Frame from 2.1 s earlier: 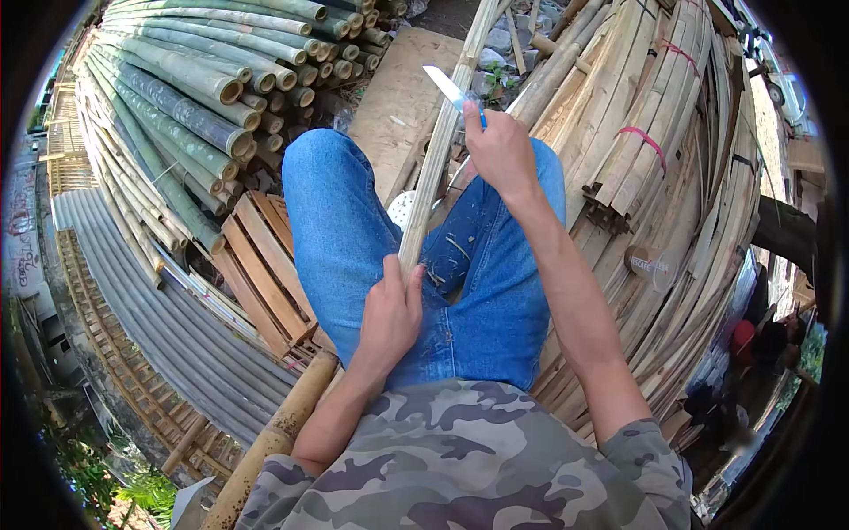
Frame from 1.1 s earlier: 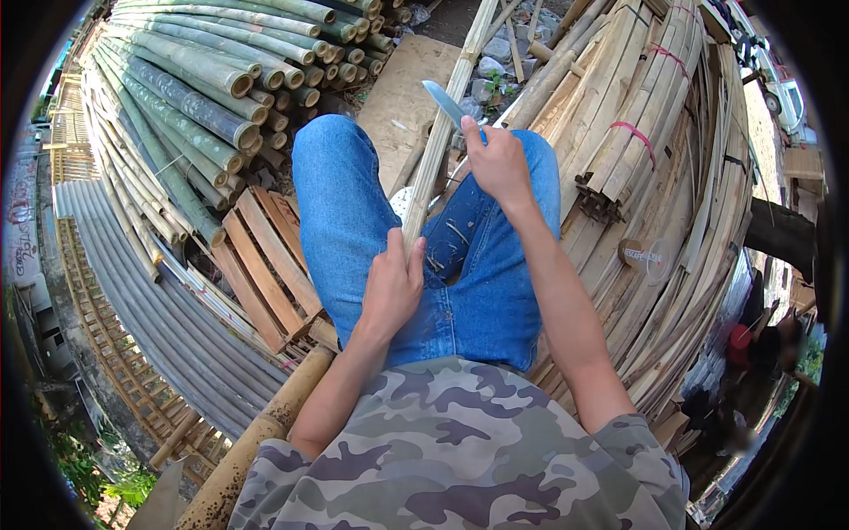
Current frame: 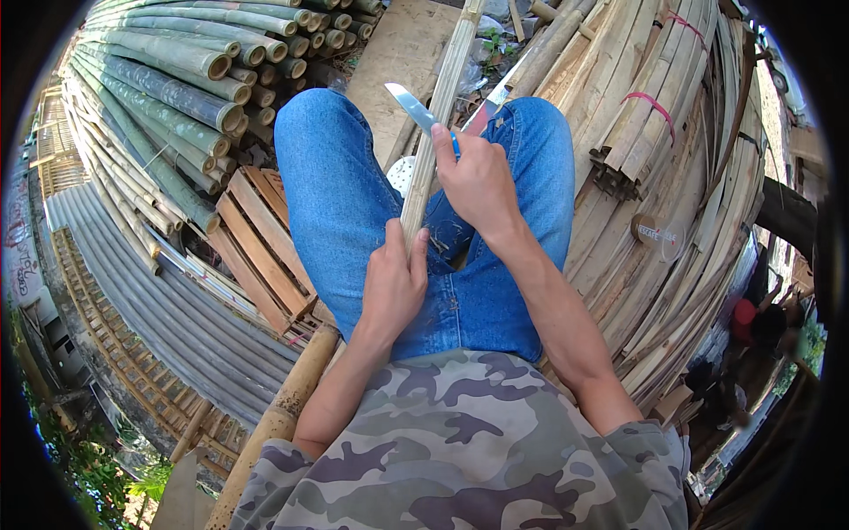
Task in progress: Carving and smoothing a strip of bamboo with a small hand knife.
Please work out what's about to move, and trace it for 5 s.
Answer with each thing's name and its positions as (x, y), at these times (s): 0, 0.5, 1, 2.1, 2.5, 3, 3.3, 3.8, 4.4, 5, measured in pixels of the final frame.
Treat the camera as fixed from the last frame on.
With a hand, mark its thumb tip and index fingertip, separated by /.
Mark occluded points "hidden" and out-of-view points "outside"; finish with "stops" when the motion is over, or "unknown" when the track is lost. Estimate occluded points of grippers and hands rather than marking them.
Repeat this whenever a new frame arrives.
long pale bamboo strip: (427, 156) (434, 150) (445, 170) (439, 181) (439, 186) (455, 173) (431, 157) (426, 161) (427, 167) (419, 153)
small blue-handled knife: (428, 122) (456, 203) (433, 253) (423, 217) (422, 217) (445, 190) (421, 195) (422, 194) (422, 197) (419, 174)
left hand: (423, 230)/(408, 240) (427, 229)/(414, 232) (405, 270)/(417, 283) (405, 209)/(437, 233) (413, 208)/(436, 243) (418, 215)/(449, 242) (394, 189)/(427, 212) (389, 185)/(432, 200) (400, 185)/(430, 216) (394, 164)/(424, 201)
right hand: (439, 122)/(456, 157) (461, 205)/(463, 218) (443, 266)/(476, 282) (433, 230)/(469, 246) (432, 233)/(465, 246) (451, 211)/(481, 232) (432, 209)/(466, 225) (434, 207)/(466, 221) (431, 212)/(471, 223) (428, 192)/(462, 199)

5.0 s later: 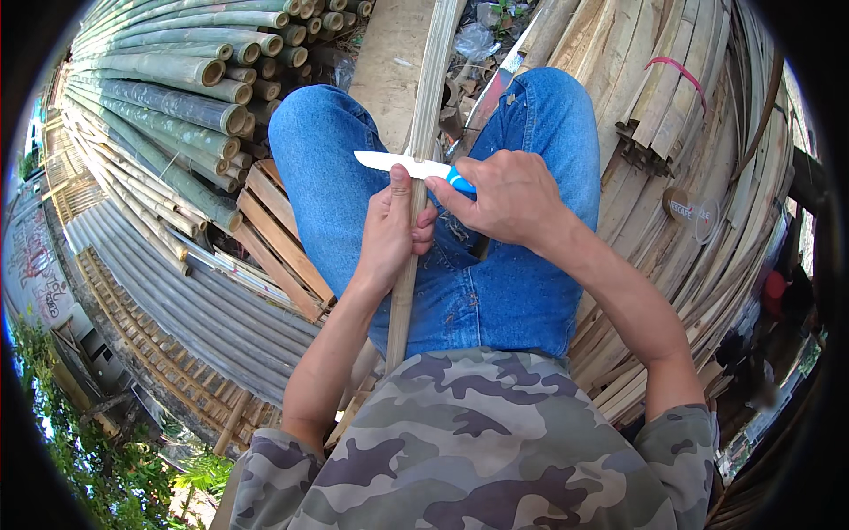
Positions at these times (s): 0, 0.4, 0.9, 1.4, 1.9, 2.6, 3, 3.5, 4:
small blue-handled knife: (424, 168) (426, 173) (426, 167) (438, 181) (436, 181) (436, 174) (437, 165) (434, 153) (433, 155)
left hand: (395, 163)/(434, 196) (391, 172)/(436, 193) (393, 161)/(434, 210) (388, 178)/(440, 195) (387, 174)/(436, 179) (396, 160)/(428, 220) (396, 153)/(431, 211) (400, 151)/(440, 193) (395, 157)/(435, 174)
right hand: (435, 188)/(475, 190) (435, 191)/(471, 183) (430, 181)/(473, 185) (441, 194)/(489, 203) (440, 193)/(489, 204) (439, 190)/(483, 196) (439, 181)/(482, 183) (434, 167)/(476, 169) (434, 170)/(466, 158)

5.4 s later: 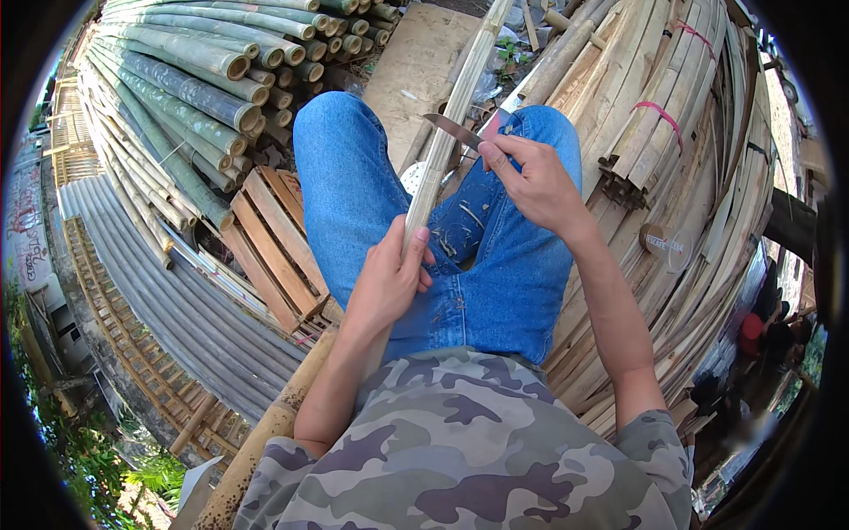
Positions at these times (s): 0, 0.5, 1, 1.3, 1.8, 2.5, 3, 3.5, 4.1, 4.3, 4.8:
long pale bamboo strip: (435, 166) (433, 190) (432, 202) (439, 189) (439, 197) (432, 192) (428, 195) (431, 194) (426, 200) stops
small blue-handled knife: (467, 136) (451, 153) (444, 182) (437, 217) (434, 219) (462, 145) (443, 162) (459, 141) (452, 157) (450, 179) (448, 159)
left hand: (425, 221)/(427, 242) (422, 267)/(416, 284) (426, 265)/(413, 291) (425, 268)/(419, 282) (419, 298)/(415, 309) (418, 275)/(418, 293) (417, 269)/(421, 287) (410, 276)/(412, 286) (411, 287)/(407, 301) stops
right hand: (483, 149)/(488, 149) (466, 153)/(480, 172) (456, 185)/(474, 204) (448, 218)/(470, 236) (445, 228)/(466, 243) (472, 153)/(480, 172) (456, 169)/(471, 191) (464, 153)/(477, 173) (462, 166)/(472, 188) (460, 189)/(476, 214) (459, 170)/(469, 194)

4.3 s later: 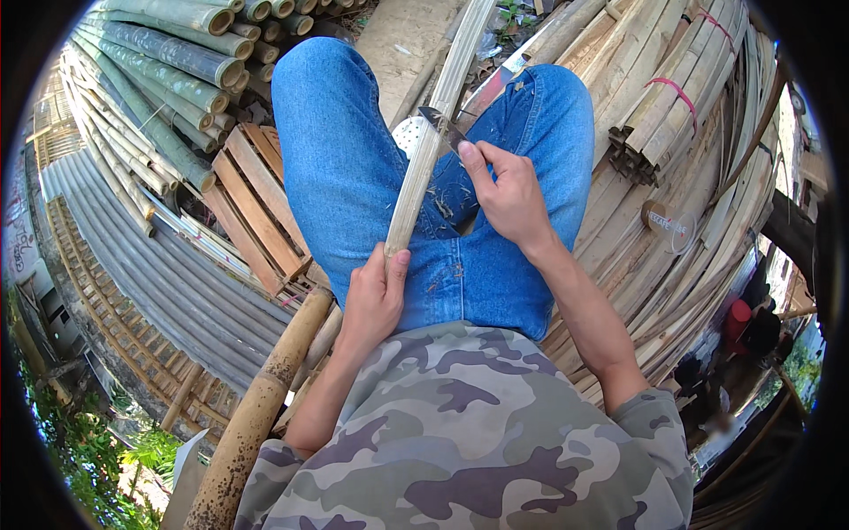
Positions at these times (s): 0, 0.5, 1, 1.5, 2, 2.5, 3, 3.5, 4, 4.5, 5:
long pale bamboo strip: (423, 159) (421, 161) (422, 162) (420, 170) (424, 161) (416, 177) (424, 162) stops
small blue-handled knife: (452, 134) (452, 112) (443, 123) (439, 162) (442, 103) (427, 168) (440, 78) (413, 187) (450, 120) (443, 193) (460, 103)
right hand: (463, 145)/(479, 174) (464, 124)/(473, 151) (455, 132)/(466, 157) (445, 176)/(459, 201) (457, 111)/(469, 136) (437, 175)/(453, 198) (456, 85)/(468, 112) (428, 189)/(448, 207) (461, 128)/(476, 153) (456, 196)/(469, 219) (471, 114)/(478, 140)

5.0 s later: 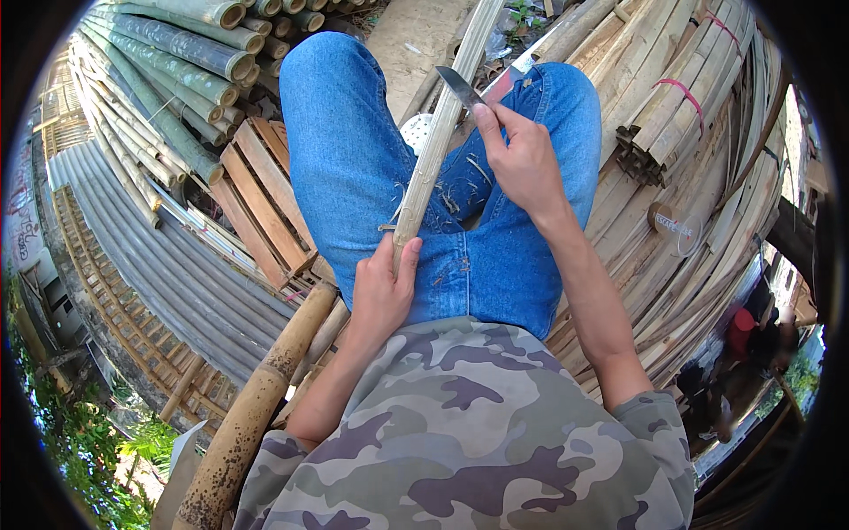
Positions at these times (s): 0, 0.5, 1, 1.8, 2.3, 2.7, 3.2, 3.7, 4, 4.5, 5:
long pale bamboo strip: (431, 156) (431, 152) (432, 142) (434, 131) (428, 131) (425, 125) (433, 119) (433, 136) (436, 137) (448, 116) (457, 105)
small blue-handled knife: (470, 97) (483, 138) (420, 175) (432, 154) (434, 114) (440, 84) (453, 74) (445, 107) (462, 90) (491, 58) (463, 110)
left hand: (418, 239)/(407, 254) (414, 237)/(407, 250) (431, 187)/(419, 189) (418, 149)/(431, 183) (418, 140)/(429, 174) (419, 132)/(430, 167) (425, 131)/(439, 161) (417, 172)/(423, 204) (412, 202)/(418, 234) (408, 213)/(416, 242) (406, 230)/(413, 258)
right hand: (480, 108)/(487, 135) (489, 173)/(481, 162) (451, 206)/(435, 173) (462, 183)/(443, 154) (461, 144)/(447, 115) (464, 113)/(454, 83) (469, 105)/(463, 75) (468, 136)/(458, 106) (484, 119)/(479, 91) (510, 86)/(505, 62) (628, 25)/(626, 15)

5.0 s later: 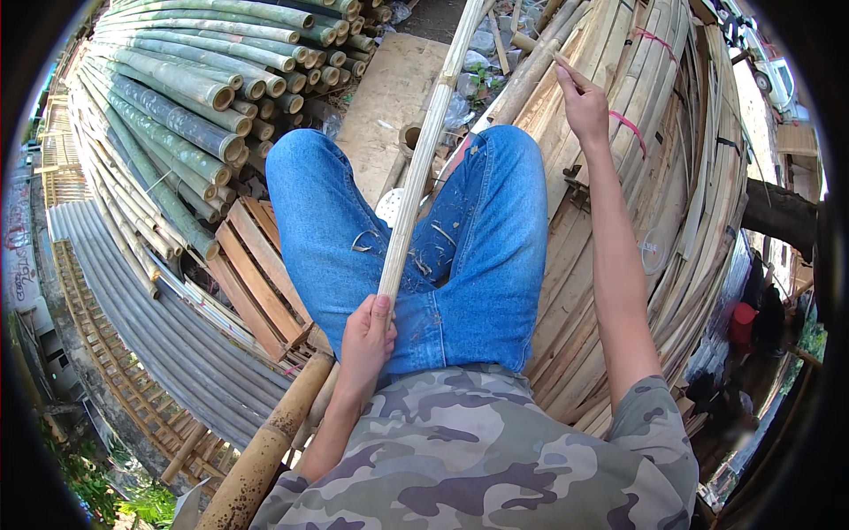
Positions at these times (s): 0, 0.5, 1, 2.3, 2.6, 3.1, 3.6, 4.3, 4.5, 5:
long pale bamboo strip: (415, 179) (407, 213) (408, 211) (412, 205) (412, 203) (413, 203) (412, 200) (416, 196) (416, 195) (420, 182)
small blue-handled knife: (420, 183) (398, 240) (401, 227) (422, 234) (418, 225) (418, 225) (417, 222) (419, 226) (431, 182) (460, 83)
left hand: (383, 291)/(392, 315) (386, 248)/(407, 249) (391, 227)/(414, 240) (392, 228)/(413, 241) (393, 227)/(415, 236) (390, 221)/(421, 234) (390, 217)/(416, 239) (401, 233)/(421, 245) (402, 236)/(418, 254) (404, 237)/(409, 266)
right hand: (555, 73)/(555, 63) (423, 258)/(408, 238) (430, 245)/(411, 226) (431, 253)/(447, 245) (429, 240)/(459, 233) (428, 239)/(464, 233) (422, 236)/(466, 239) (426, 233)/(465, 246) (453, 164)/(473, 183) (470, 83)/(481, 110)

